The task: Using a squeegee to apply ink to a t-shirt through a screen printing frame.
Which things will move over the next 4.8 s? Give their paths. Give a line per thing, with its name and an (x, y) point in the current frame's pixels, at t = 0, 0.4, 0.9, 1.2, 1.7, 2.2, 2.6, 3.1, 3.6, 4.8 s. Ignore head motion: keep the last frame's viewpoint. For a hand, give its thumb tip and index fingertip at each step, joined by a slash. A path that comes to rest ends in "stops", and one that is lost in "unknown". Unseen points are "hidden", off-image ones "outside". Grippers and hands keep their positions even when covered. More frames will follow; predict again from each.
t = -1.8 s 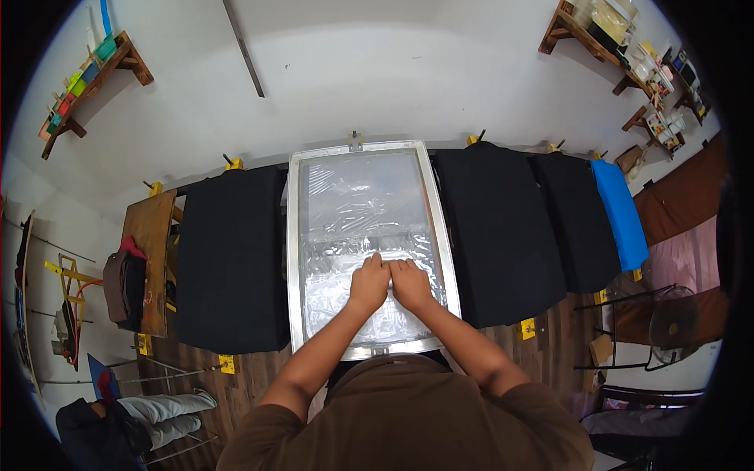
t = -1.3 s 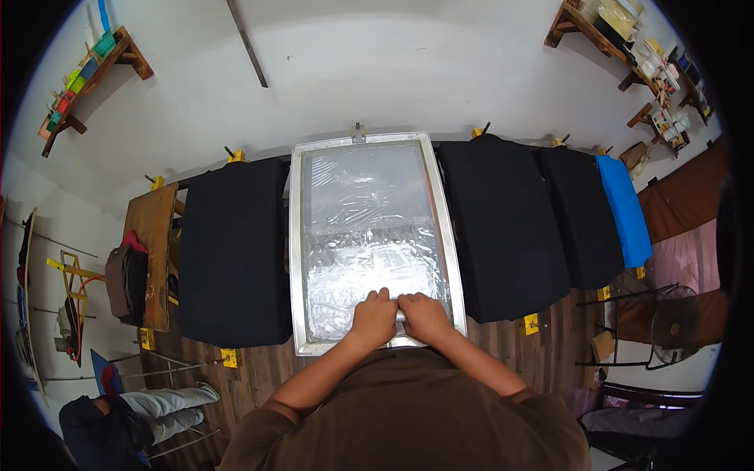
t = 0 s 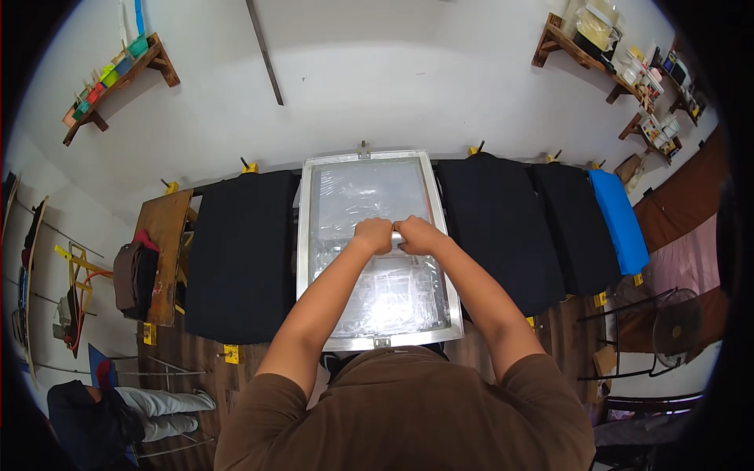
metal-handled squeegee: (396, 240) (397, 245) (394, 247) (393, 251) (392, 257) (396, 305) (393, 306) (397, 290) (414, 285) (389, 276)
left hand: (382, 241)/(385, 236) (384, 251)/(387, 244) (381, 252)/(383, 245) (382, 256)/(383, 248) (377, 263)/(379, 256) (383, 313)/(383, 310) (385, 308)/(386, 301) (384, 292)/(388, 286) (376, 284)/(371, 281) (379, 284)/(385, 268)
right hand: (404, 245)/(395, 233) (405, 250)/(396, 236) (401, 253)/(394, 241) (401, 255)/(395, 245) (398, 264)/(392, 249) (403, 315)/(398, 301) (402, 307)/(397, 299) (402, 295)/(396, 285) (415, 296)/(422, 283) (407, 280)/(404, 272)

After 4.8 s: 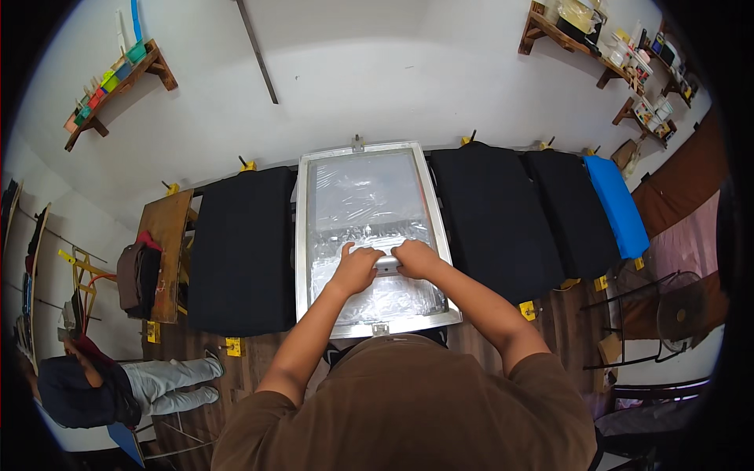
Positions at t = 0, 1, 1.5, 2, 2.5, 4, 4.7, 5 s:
metal-handled squeegee: (386, 264) (389, 263) (390, 267) (395, 301) (390, 290) (390, 262) (393, 279) (391, 292)
left hand: (376, 271)/(382, 255) (387, 271)/(383, 264) (386, 272)/(385, 265) (390, 309)/(386, 302) (382, 294)/(382, 290) (385, 270)/(378, 263) (383, 288)/(380, 285) (384, 291)/(383, 288)
right hand: (405, 267)/(401, 260) (397, 268)/(397, 263) (400, 271)/(398, 265) (401, 308)/(400, 299) (402, 295)/(401, 290) (396, 266)/(395, 261) (402, 285)/(398, 282) (401, 292)/(397, 288)

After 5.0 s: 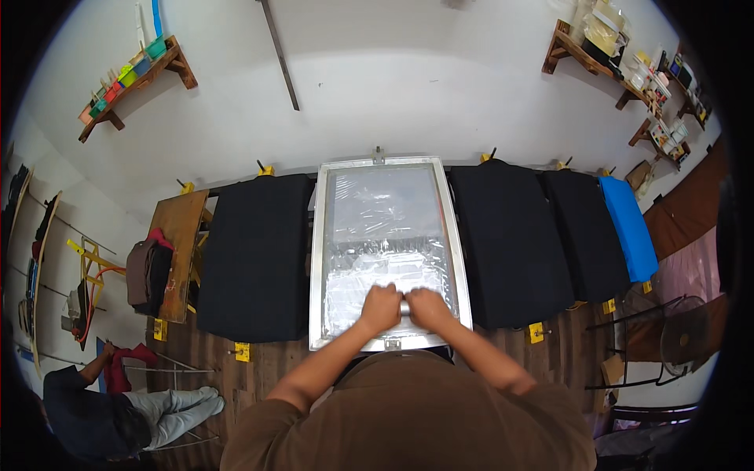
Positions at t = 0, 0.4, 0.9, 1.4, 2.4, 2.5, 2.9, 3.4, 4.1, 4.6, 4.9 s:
metal-handled squeegee: (404, 306) (407, 294) (406, 308) (406, 285) (405, 323) (406, 330) (406, 337) stops
left hand: (397, 305)/(397, 302) (399, 299)/(399, 295) (395, 311)/(397, 306) (399, 290)/(400, 283) (396, 323)/(397, 317) (396, 331)/(397, 324) (402, 355)/(402, 332) (306, 328)/(305, 336) (304, 321)/(309, 333) (305, 316)/(310, 330) (302, 314)/(308, 333)
right hand: (414, 307)/(411, 302) (416, 298)/(413, 292) (415, 311)/(414, 305) (415, 289)/(413, 282) (414, 321)/(411, 316) (414, 334)/(411, 322) (414, 356)/(407, 329) (479, 316)/(485, 317) (467, 322)/(467, 334) (484, 314)/(477, 330) (486, 313)/(479, 330)

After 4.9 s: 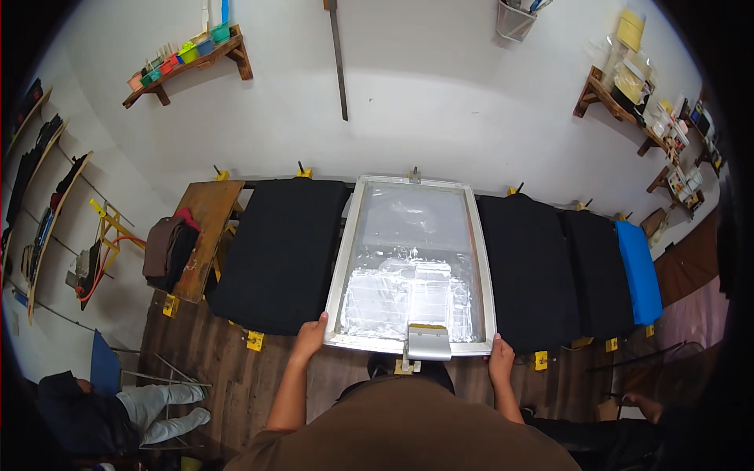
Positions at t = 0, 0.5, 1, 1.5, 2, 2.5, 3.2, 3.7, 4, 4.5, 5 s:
left hand: (324, 312)/(325, 332) (326, 309)/(327, 331) (325, 311)/(329, 332) (326, 312)/(330, 331) (326, 317)/(326, 337) (325, 318)/(329, 334) (320, 305)/(345, 317) (314, 311)/(341, 313) stops
right hand: (499, 334)/(489, 350) (503, 333)/(496, 347) (499, 334)/(486, 346) (499, 335)/(489, 340) (497, 334)/(488, 343) (495, 331)/(488, 337) (502, 325)/(484, 329) stops

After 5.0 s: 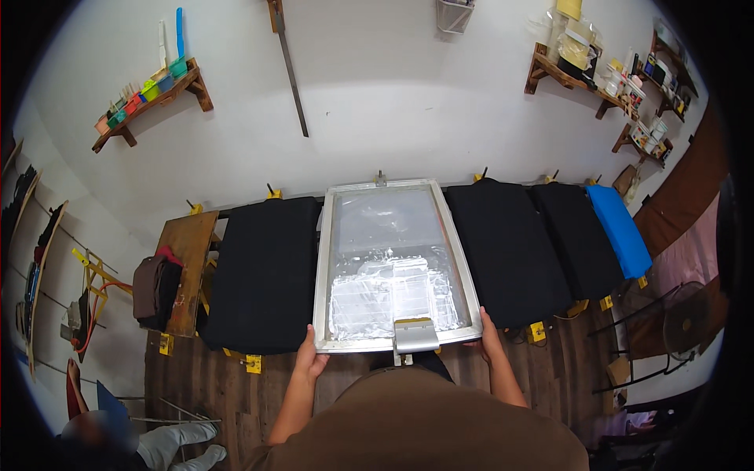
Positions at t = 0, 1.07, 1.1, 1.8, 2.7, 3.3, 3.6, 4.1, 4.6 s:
left hand: (309, 326)/(325, 322) (313, 330)/(328, 329) (314, 330)/(329, 330) (314, 331)/(330, 329) (315, 329)/(328, 327) (313, 328)/(326, 328) (314, 329)/(328, 329) (316, 330)/(327, 336) (316, 333)/(325, 347)
right hand: (483, 308)/(469, 312) (471, 314)/(461, 319) (471, 314)/(461, 319) (470, 312)/(461, 318) (483, 308)/(458, 315) (485, 311)/(459, 320) (487, 310)/(462, 320) (480, 312)/(464, 322) (472, 318)/(471, 329)

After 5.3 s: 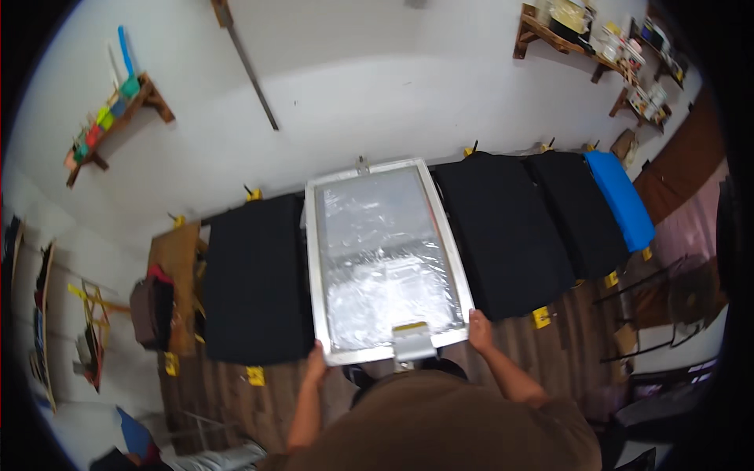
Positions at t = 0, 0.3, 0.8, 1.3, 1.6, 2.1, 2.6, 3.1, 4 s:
metal-handled squeegee: (412, 341) (412, 341) (412, 341) (410, 342) (406, 317) (404, 321) (406, 321) (407, 320) (405, 306)
left hand: (319, 338)/(328, 343) (325, 340)/(334, 348) (314, 341)/(304, 340) (412, 362)/(404, 346) (404, 323)/(401, 311) (400, 330)/(400, 318) (405, 324)/(401, 316) (406, 325)/(400, 318) (400, 313)/(399, 306)
right hand: (471, 311)/(472, 315) (477, 308)/(478, 318) (464, 313)/(468, 316) (430, 360)/(418, 345) (411, 324)/(412, 313) (411, 327)/(409, 318) (416, 322)/(411, 317) (415, 321)/(409, 316) (417, 309)/(409, 302)

